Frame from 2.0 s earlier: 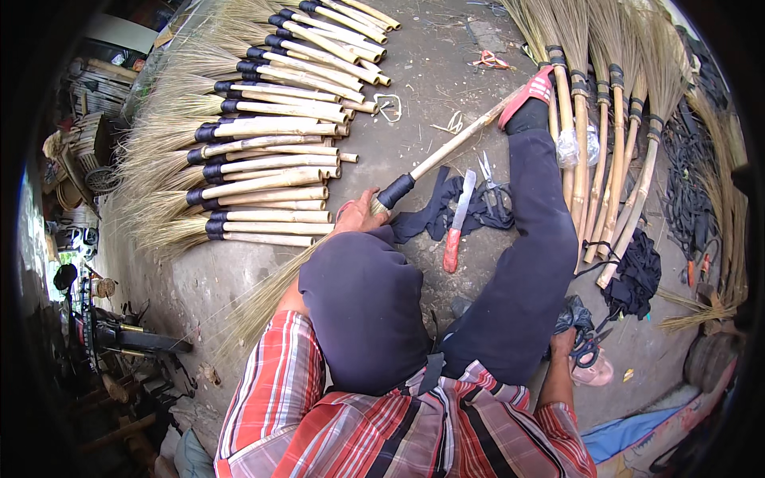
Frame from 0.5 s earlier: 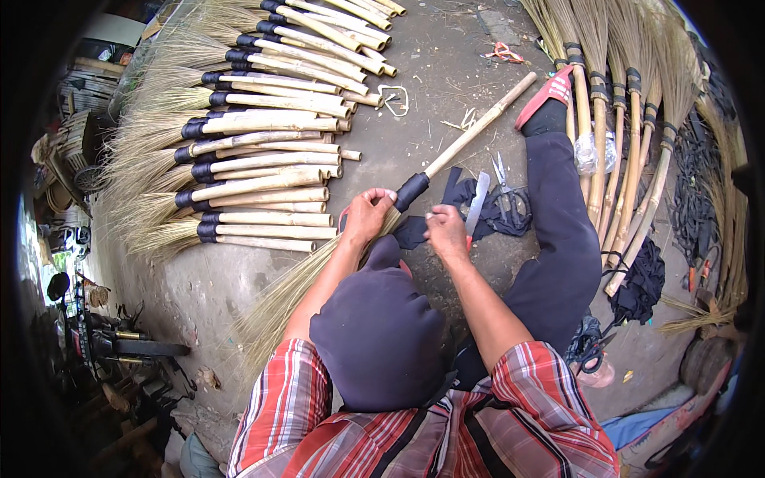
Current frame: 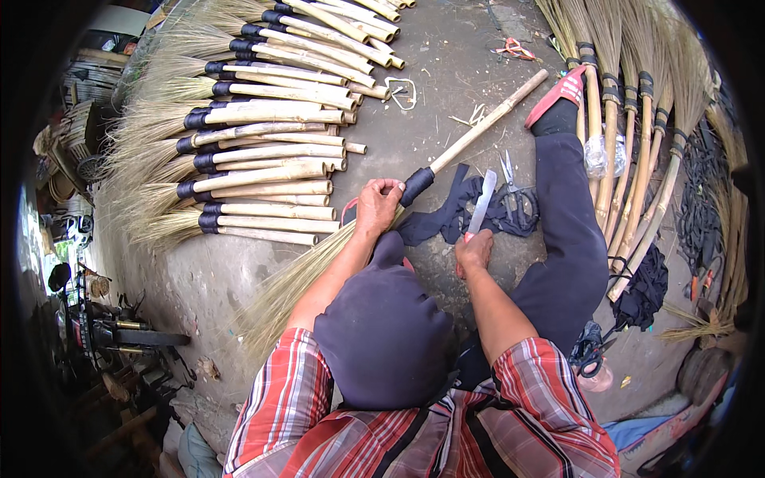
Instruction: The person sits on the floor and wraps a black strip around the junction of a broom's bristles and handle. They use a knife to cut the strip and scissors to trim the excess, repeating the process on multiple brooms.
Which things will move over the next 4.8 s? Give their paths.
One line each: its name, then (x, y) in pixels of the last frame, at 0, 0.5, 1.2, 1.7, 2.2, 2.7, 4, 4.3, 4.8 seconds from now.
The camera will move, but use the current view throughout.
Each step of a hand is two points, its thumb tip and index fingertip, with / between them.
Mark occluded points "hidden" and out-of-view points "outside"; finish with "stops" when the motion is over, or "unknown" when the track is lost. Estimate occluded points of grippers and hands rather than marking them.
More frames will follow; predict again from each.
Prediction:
straw broom with bamboo handle: (416, 185) (416, 183) (414, 186) (419, 182) (413, 185) (417, 182) (310, 188) (225, 212) (217, 113)
red-handled knife: (477, 220) (439, 196) (430, 206) (422, 215) (433, 198) (423, 215) (482, 216) stops
left hand: (402, 188)/(396, 187) (410, 194)/(404, 189) (410, 194)/(404, 187) (409, 210)/(394, 193) (408, 209)/(394, 194) (408, 207)/(394, 192) (309, 210)/(298, 179) (209, 241)/(205, 203) (467, 255)/(481, 165)
right hand: (458, 239)/(478, 237) (432, 224)/(451, 219) (423, 235)/(440, 235) (423, 235)/(441, 234) (423, 232)/(441, 232) (426, 237)/(443, 237) (501, 186)/(539, 154) (479, 202)/(496, 169) (430, 228)/(438, 217)

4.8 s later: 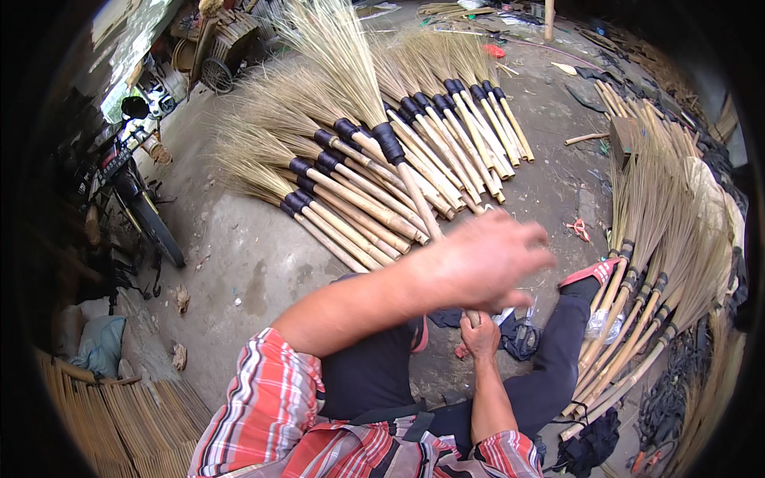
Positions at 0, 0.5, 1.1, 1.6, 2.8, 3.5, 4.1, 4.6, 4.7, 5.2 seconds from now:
straw broom with bamboo handle: (388, 143) (380, 85) hidden hidden hidden hidden hidden hidden hidden hidden
straw broom with bamboo handle: (669, 332) (669, 332) (669, 332) (668, 334) (647, 231) (443, 237) (448, 280) (449, 287) stops
long black fabric strip: (447, 318) (447, 318) (447, 318) (447, 318) (447, 318) (447, 318) (469, 315) (482, 304) (480, 299) (446, 296)
left hand: (518, 301)/(544, 261) (532, 364)/(552, 338) (512, 368)/(535, 347) (508, 348)/(531, 328) (596, 239)/(650, 236) (407, 239)/(426, 217) (431, 298)/(433, 272) (429, 311)/(428, 283) (430, 310)/(429, 280) (437, 285)/(438, 284)
right hand: (465, 315)/(474, 311) (474, 220)/(486, 209) (606, 343)/(611, 345) (578, 421)/(583, 427) (589, 415)/(595, 417) (593, 348)/(609, 344) (485, 308)/(494, 311) (491, 297)/(495, 297) (483, 298)/(487, 296) (448, 297)/(448, 298)

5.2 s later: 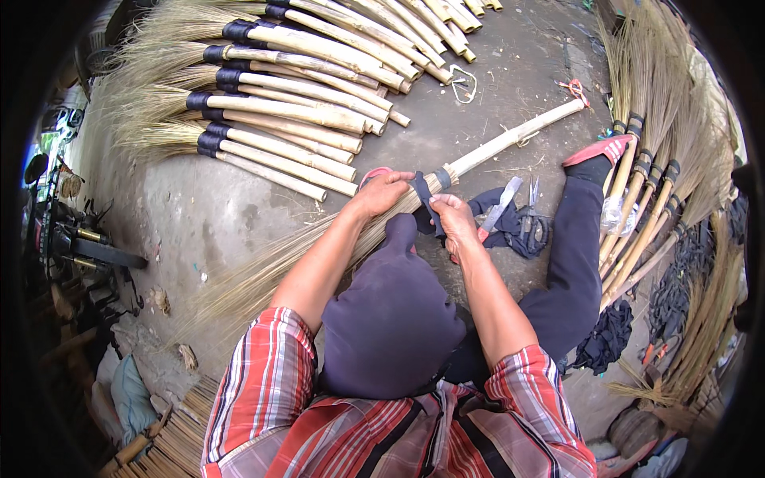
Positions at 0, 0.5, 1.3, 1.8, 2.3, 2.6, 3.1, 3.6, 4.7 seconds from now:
long black fabric strip: (427, 203) (427, 186) (691, 430) (682, 364) hidden hidden (645, 405) (478, 230) (430, 215)
left hand: (411, 186)/(412, 180) (415, 165)/(413, 168) unknown
right hand: (429, 197)/(428, 197) (433, 190)/(433, 188) (578, 244)/(566, 199) unknown

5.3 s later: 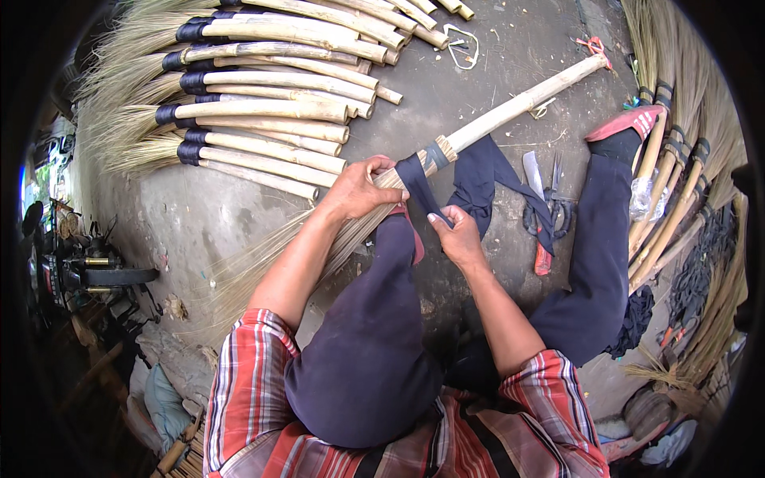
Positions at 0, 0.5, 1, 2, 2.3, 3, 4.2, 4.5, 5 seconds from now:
straw broom with bamboo handle: (421, 165) (440, 213) (447, 237) (407, 315) (178, 407) hidden (436, 165) (442, 161) (437, 153)
long black fabric strip: (428, 201) (450, 229) (426, 213) (494, 90) (531, 61) hidden (478, 194) (472, 188) (457, 177)
left hand: (404, 199)/(394, 170) (409, 246)/(419, 211) (412, 268)/(418, 233) (317, 311)/(319, 254) (147, 379)/(96, 341) unknown
right hand: (430, 216)/(434, 219) (436, 196)/(433, 184) (436, 202)/(441, 194) unknown

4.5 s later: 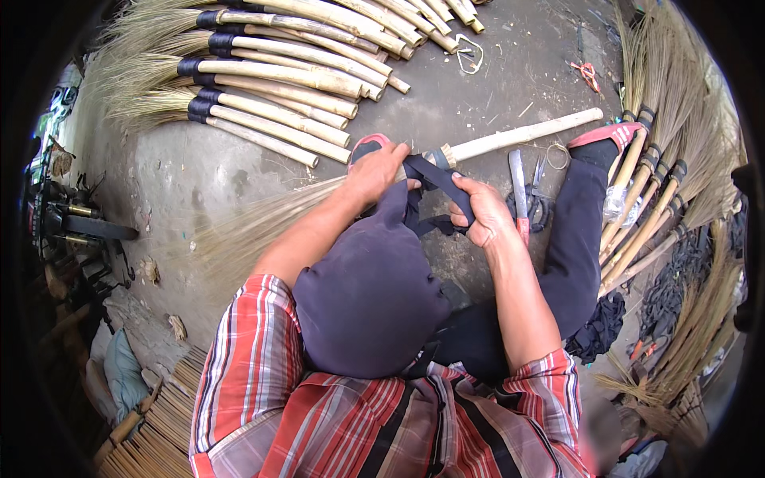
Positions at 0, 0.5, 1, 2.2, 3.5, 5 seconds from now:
long black fabric strip: (448, 188) (437, 178) (422, 181) (427, 182) (437, 175) (448, 192)
left hand: (418, 184)/(405, 152) (415, 177)/(404, 147) (405, 180)/(399, 155) (413, 186)/(422, 169) (412, 175)/(404, 148) (416, 189)/(430, 169)
right hand: (456, 173)/(454, 182) (440, 158)/(438, 166) (425, 168)/(427, 173) (426, 176)/(424, 183) (442, 176)/(443, 183) (454, 199)/(452, 205)

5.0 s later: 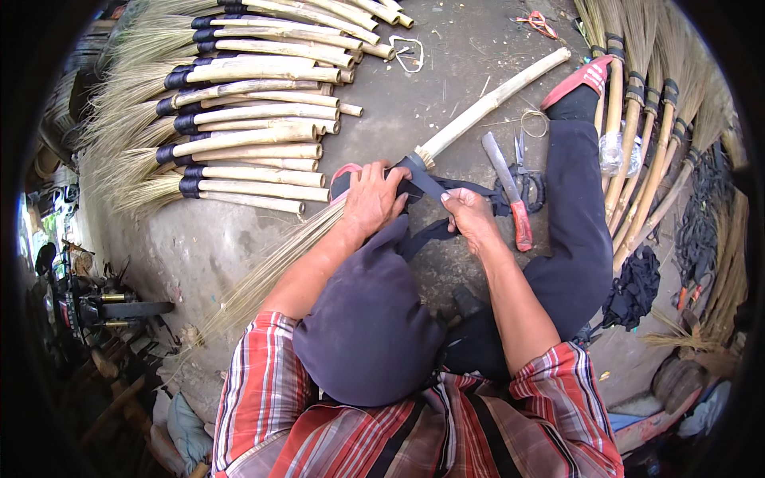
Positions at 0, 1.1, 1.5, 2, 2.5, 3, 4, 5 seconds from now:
straw broom with bamboo handle: (410, 167) (399, 156) (414, 171) (414, 170) stops
long black fabric strip: (433, 189) (423, 177) (430, 185) (423, 179) (429, 181) (426, 179) (426, 180) (422, 175)
left hand: (399, 196)/(406, 172) (396, 184)/(381, 157) (413, 194)/(401, 169) (410, 194)/(411, 170) (409, 190)/(392, 161) (406, 194)/(412, 174) (405, 193)/(408, 166) (405, 189)/(403, 162)
right hand: (440, 194)/(442, 201) (434, 186)/(437, 194) (434, 190)/(436, 197) (424, 184)/(424, 190) (437, 186)/(438, 190) (428, 182)/(428, 192) (431, 183)/(429, 190) (429, 179)/(425, 185)

